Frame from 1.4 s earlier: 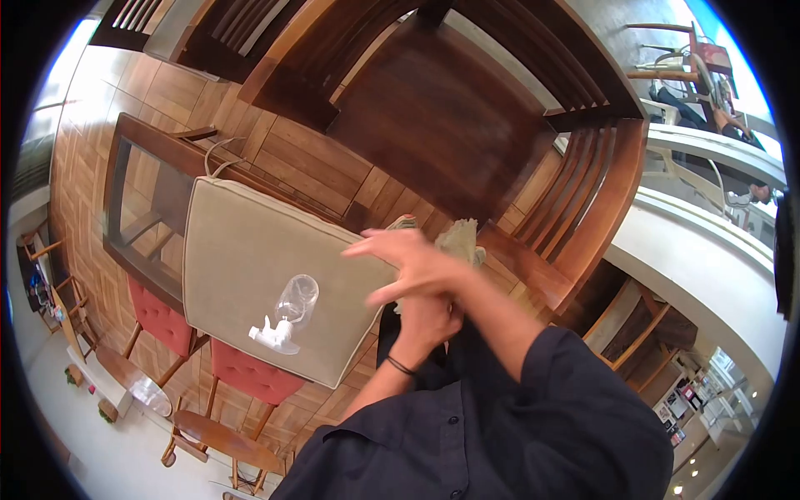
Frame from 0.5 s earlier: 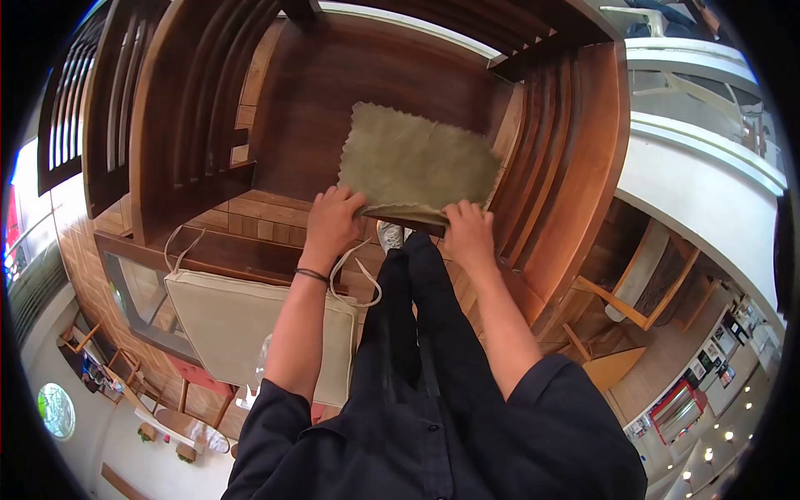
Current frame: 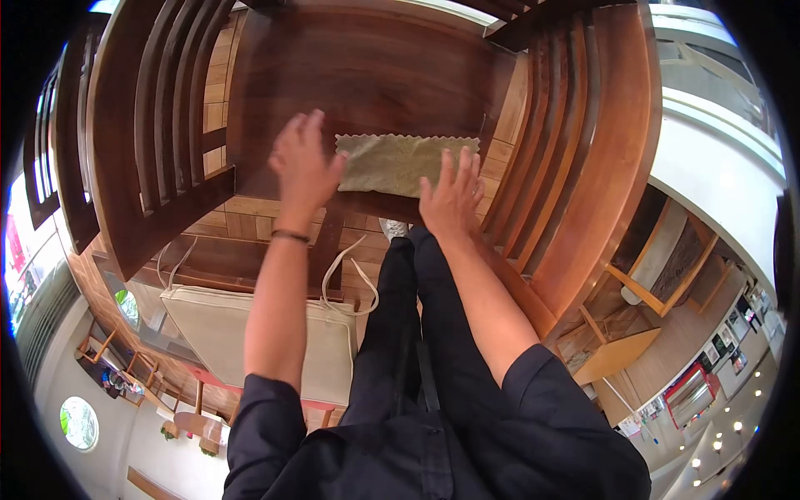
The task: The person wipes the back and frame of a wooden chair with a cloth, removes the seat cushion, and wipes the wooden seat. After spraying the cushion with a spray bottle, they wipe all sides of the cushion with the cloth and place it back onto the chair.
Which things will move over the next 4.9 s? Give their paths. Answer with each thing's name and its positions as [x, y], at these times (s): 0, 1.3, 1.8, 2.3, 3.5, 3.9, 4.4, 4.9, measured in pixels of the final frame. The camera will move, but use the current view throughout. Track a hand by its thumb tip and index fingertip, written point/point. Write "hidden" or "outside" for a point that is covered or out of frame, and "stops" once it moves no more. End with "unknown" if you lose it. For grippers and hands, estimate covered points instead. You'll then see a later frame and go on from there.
olive green cleaning cloth: [402, 164] [401, 198] [488, 47] [350, 179] [290, 159] [374, 11] [245, 102] [246, 41]
left hand: [337, 154]/[318, 114] [101, 168]/[90, 164] [98, 174]/[90, 178] [105, 172]/[97, 178] [110, 180]/[92, 190] [111, 173]/[95, 186] [114, 167]/[99, 186] [115, 167]/[93, 187]
right hand: [425, 182]/[452, 153] [389, 209]/[412, 184] [492, 50]/[526, 60] [344, 201]/[346, 159] [307, 161]/[285, 144] outside [259, 117]/[241, 99] [247, 42]/[245, 23]

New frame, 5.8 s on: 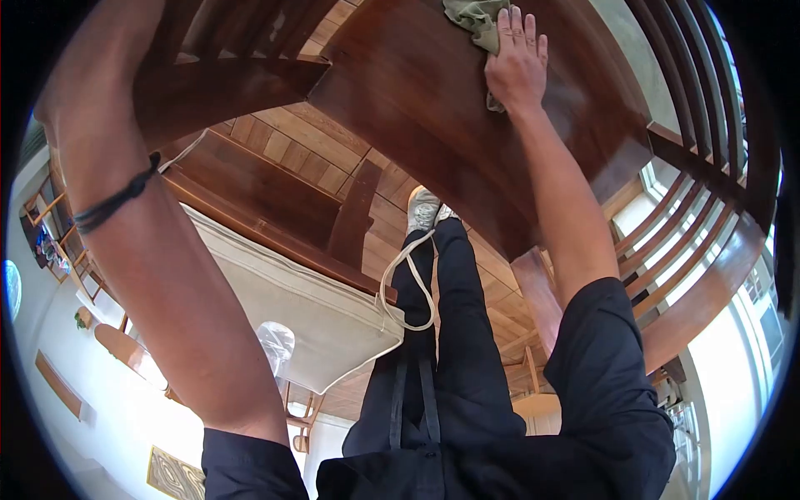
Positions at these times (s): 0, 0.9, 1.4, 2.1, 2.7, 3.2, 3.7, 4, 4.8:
olive green cleaning cloth: [481, 27] [603, 134] [569, 169] [559, 163] [448, 139] [571, 322] [337, 476] [341, 409] [381, 378]
clear spray bottle with white nozzle: [274, 347] [274, 347] [274, 347] [274, 347] [274, 347] [274, 347] [274, 347] [274, 347] [257, 379]
right hand: [504, 38]/[507, 10] [584, 143]/[613, 133] [559, 187]/[589, 169] [547, 186]/[573, 159] [451, 172]/[459, 134] [581, 347]/[582, 327] [284, 492]/[251, 463] [266, 433]/[204, 406] [262, 413]/[232, 396]

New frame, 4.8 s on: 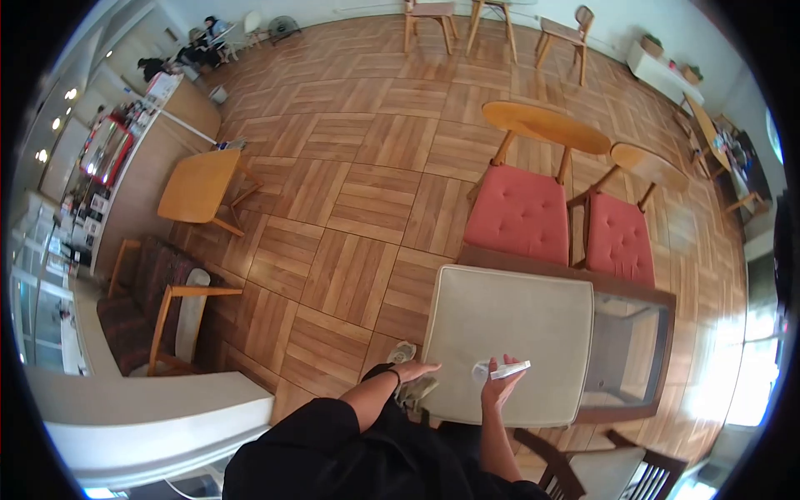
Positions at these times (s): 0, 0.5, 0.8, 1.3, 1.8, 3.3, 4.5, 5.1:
olive green cleaning cloth: [416, 391] [420, 391] [409, 393] [387, 399] [426, 458] [451, 453] [465, 393] [441, 410]
clear spray bottle with white nozzle: [496, 370] [491, 353] [488, 393] [446, 463] [474, 489] [601, 394] stops
beige seat cushion with ties: [509, 344] [509, 344] [509, 344] [509, 344] [509, 344] [509, 344] [509, 344] [488, 348]
left hand: [439, 364]/[429, 368] [440, 369]/[432, 371] [428, 374]/[426, 375] [376, 381]/[387, 382] [430, 460]/[423, 450] [447, 460]/[447, 455] [431, 384]/[437, 382] [389, 380]/[398, 373]
right hand: [493, 360]/[518, 355] [488, 344]/[501, 333] [488, 387]/[497, 377] [443, 456]/[448, 452] [484, 479]/[488, 477] [597, 400]/[601, 415] [490, 396]/[494, 389] [407, 411]/[419, 394]

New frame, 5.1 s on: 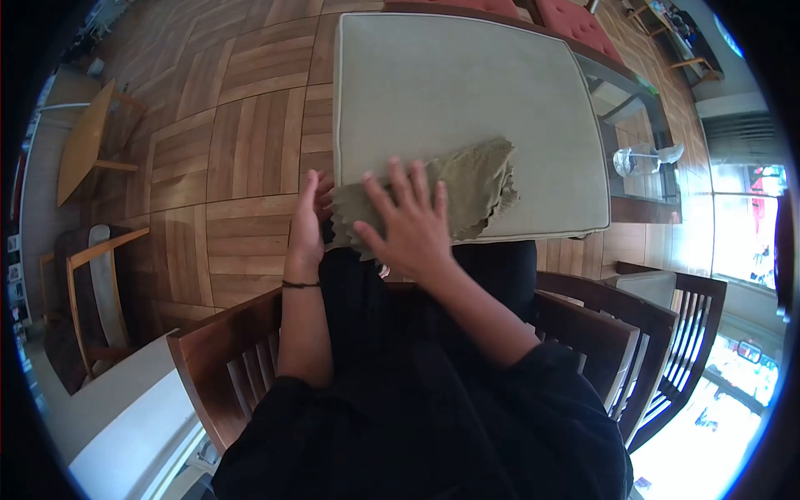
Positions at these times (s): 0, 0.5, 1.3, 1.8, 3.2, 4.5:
olive green cleaning cloth: [431, 197] [500, 187] [465, 156] [619, 176] [524, 120] [578, 99]
beige seat cushion with ties: [462, 121] [474, 129] [473, 133] [472, 136] stops
left hand: [309, 174]/[327, 170] [381, 165]/[385, 168] [371, 164]/[370, 164] [367, 165]/[369, 163] [365, 166]/[366, 161] [362, 168]/[355, 161]
right hand: [364, 222]/[374, 175] [479, 178]/[501, 145] [476, 191]/[472, 163] [618, 186]/[620, 180] [538, 146]/[532, 122] [580, 114]/[581, 107]

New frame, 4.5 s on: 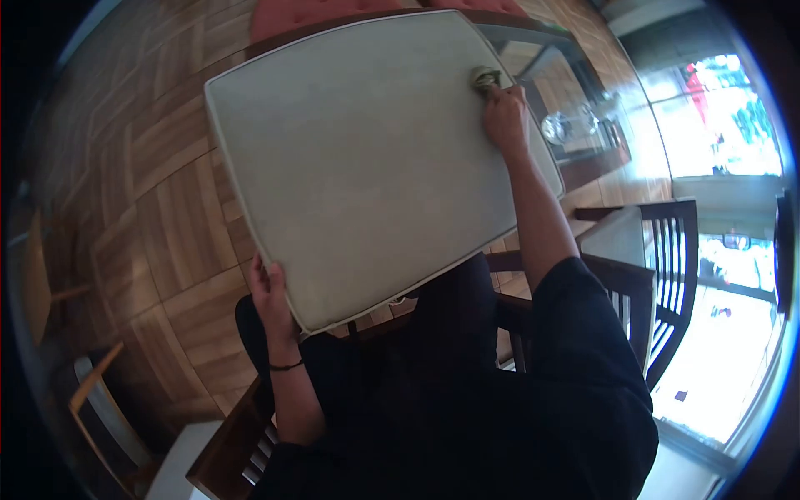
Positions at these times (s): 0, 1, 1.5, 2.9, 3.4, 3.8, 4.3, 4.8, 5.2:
olive green cleaning cloth: [485, 82] [268, 122] [485, 48] [448, 12] [210, 131] [239, 199] [313, 324] [526, 166] [554, 158]
beige seat cushion with ties: [375, 162] [360, 154] [367, 153] [349, 150] [344, 156] [350, 168] [372, 186] [388, 187] [394, 167]
left hand: [273, 263]/[266, 250] [278, 265]/[270, 248] [277, 267]/[271, 253] [275, 263]/[256, 245] [265, 268]/[256, 243] [263, 265]/[261, 240] [262, 266]/[262, 242] [266, 263]/[281, 241] [296, 255]/[276, 241]
right hand: [492, 99]/[491, 90] [293, 134]/[285, 123] [494, 59]/[495, 55] [461, 16]/[460, 11] [223, 136]/[210, 123] [259, 205]/[237, 192] [337, 327]/[310, 316] [530, 192]/[534, 171] [557, 181]/[566, 164]

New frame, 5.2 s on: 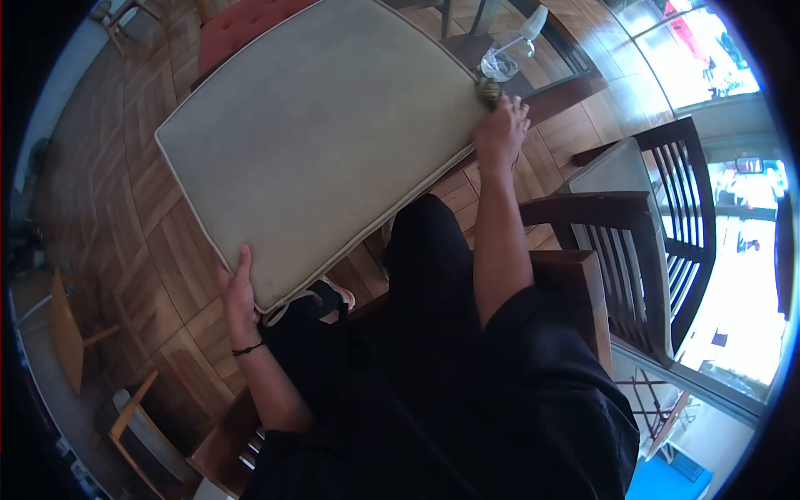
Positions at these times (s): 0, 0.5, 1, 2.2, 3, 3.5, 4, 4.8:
olive green cleaning cloth: [490, 92] [391, 193] [535, 90] [293, 298] [306, 287] [534, 59] [358, 240] [339, 421]
beige seat cushion with ties: [322, 147] [326, 150] [321, 170] [324, 162] [329, 156] [324, 179] [303, 241] [220, 334]
left hand: [244, 246]/[236, 239] [223, 252]/[244, 247] [196, 316]/[228, 303] [207, 355]/[236, 334] [206, 343]/[227, 321] [217, 347]/[237, 323] [213, 354]/[236, 323] [222, 351]/[265, 314]
right hand: [500, 116]/[507, 96] [381, 234]/[387, 208] [530, 129]/[553, 101] [348, 313]/[334, 307] [365, 319]/[344, 319] [550, 82]/[559, 52] [388, 283]/[365, 273] [322, 408]/[313, 402]

